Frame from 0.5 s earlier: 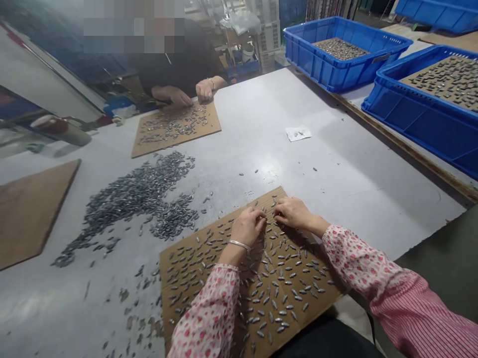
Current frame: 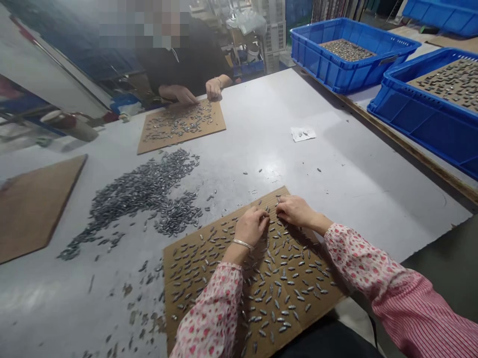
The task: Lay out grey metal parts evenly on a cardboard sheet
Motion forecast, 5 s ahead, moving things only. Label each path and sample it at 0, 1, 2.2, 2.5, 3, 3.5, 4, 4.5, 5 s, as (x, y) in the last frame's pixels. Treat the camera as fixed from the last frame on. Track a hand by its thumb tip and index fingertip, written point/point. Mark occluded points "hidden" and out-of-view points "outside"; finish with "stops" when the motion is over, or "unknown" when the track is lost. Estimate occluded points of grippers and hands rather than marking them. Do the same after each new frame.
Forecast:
left hand: (268, 218)/(269, 219) (258, 212)/(260, 212) (254, 223)/(255, 223) (254, 228)/(256, 228) (257, 228)/(259, 226) (263, 228)/(263, 232) (256, 225)/(257, 224) (256, 226)/(255, 229) (255, 228)/(254, 231)
right hand: (278, 213)/(280, 214) (277, 210)/(278, 210) (269, 226)/(270, 226) (267, 234)/(271, 230) (270, 235)/(272, 236) (272, 221)/(272, 221) (272, 222)/(272, 222) (264, 226)/(266, 225) (263, 224)/(265, 226)

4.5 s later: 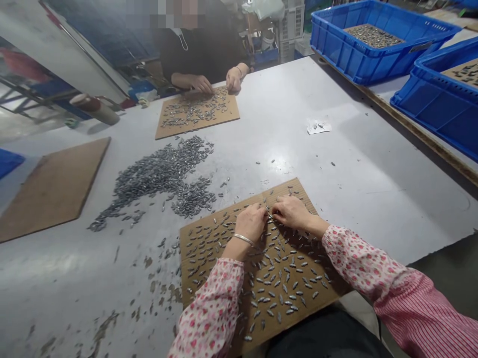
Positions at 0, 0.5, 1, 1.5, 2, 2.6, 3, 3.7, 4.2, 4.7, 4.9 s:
small grey metal part: hidden hidden hidden hidden hidden hidden hidden hidden hidden (227, 192) (260, 192)
left hand: (266, 215)/(265, 218) (265, 216)/(263, 219) (268, 221)/(267, 225) (267, 208)/(267, 210) (266, 211)/(265, 211) (266, 208)/(265, 210) (264, 210)/(265, 209) (253, 210)/(254, 210) (217, 204)/(218, 200) (228, 194)/(229, 196) (256, 193)/(257, 194)
right hand: (274, 215)/(276, 214) (273, 213)/(274, 215) (279, 207)/(281, 209) (269, 203)/(270, 203) (267, 205)/(268, 205) (270, 202)/(269, 202) (272, 206)/(269, 206) (269, 205)/(267, 207) (300, 177)/(299, 180) (306, 180)/(303, 181) (305, 180)/(302, 182)

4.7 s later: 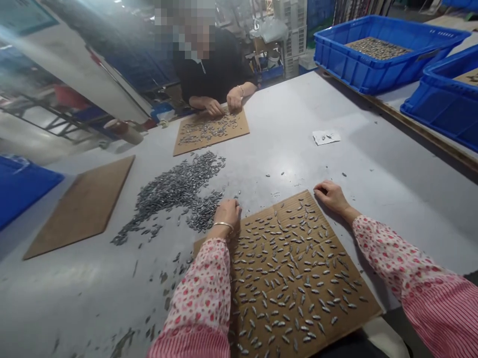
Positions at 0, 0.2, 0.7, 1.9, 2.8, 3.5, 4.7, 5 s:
small grey metal part: (239, 204) (271, 204) (284, 214) hidden hidden hidden hidden hidden
small grey metal part: hidden hidden hidden (240, 200) (286, 203) (279, 206) hidden hidden
left hand: (239, 206)/(240, 208) (267, 205)/(268, 206) (282, 214)/(282, 217) (239, 200)/(240, 201) (286, 204)/(285, 204) (277, 207)/(279, 206) (290, 201)/(289, 204) (265, 179)/(266, 175)

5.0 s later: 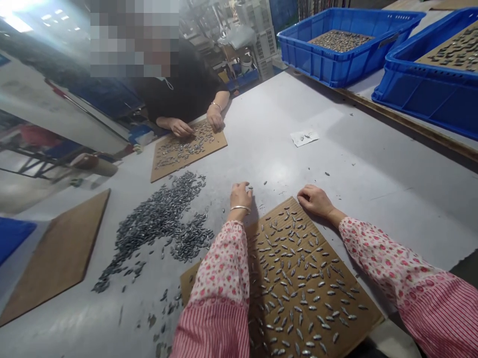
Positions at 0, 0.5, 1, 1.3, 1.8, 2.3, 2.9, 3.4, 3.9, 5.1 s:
small grey metal part: (247, 184) (275, 210) (277, 210) hidden hidden hidden hidden hidden hidden hidden
small grey metal part: (265, 183) (265, 183) (265, 183) (265, 183) (265, 182) (268, 184) (261, 231) (268, 226) hidden hidden
small grey metal part: hidden hidden hidden hidden hidden hidden hidden hidden (216, 228) (257, 230)
left hand: (251, 191)/(251, 186) (272, 208)/(274, 209) (277, 212)/(277, 211) (268, 185)/(267, 180) (263, 185)/(265, 183) (268, 184)/(269, 184) (258, 230)/(260, 231) (268, 226)/(268, 228) (216, 232)/(218, 231) (254, 233)/(257, 232)

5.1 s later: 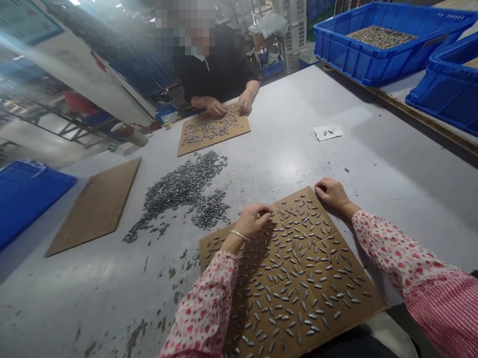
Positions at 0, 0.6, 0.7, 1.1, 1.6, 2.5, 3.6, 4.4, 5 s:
small grey metal part: hidden hidden hidden hidden hidden (228, 209) (275, 204) hidden hidden
small grey metal part: hidden hidden hidden hidden hidden hidden hidden (229, 220) (247, 201)
left hand: (268, 213)/(271, 213) (275, 216)/(276, 219) (275, 216)/(276, 219) (239, 211)/(241, 209) (247, 210)/(251, 210) (228, 212)/(229, 212) (272, 206)/(276, 203) (227, 219)/(226, 218) (247, 202)/(248, 203)

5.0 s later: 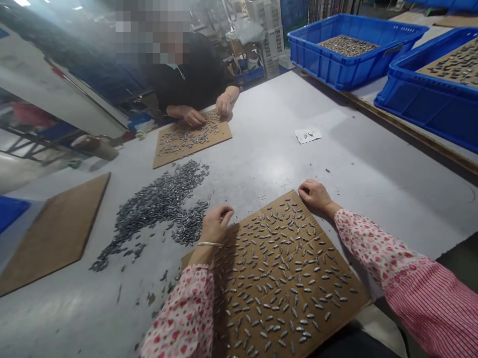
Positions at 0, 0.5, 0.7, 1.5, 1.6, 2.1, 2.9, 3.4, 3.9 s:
small grey metal part: (232, 211) (280, 204) (279, 204) hidden hidden hidden hidden hidden hidden
left hand: (232, 212)/(233, 213) (279, 207)/(280, 208) (280, 206)/(279, 208) (281, 203)/(282, 205) (281, 202)/(281, 205) (287, 196)/(286, 199) (287, 202)/(288, 204) (225, 213)/(226, 210) (221, 210)/(223, 210)

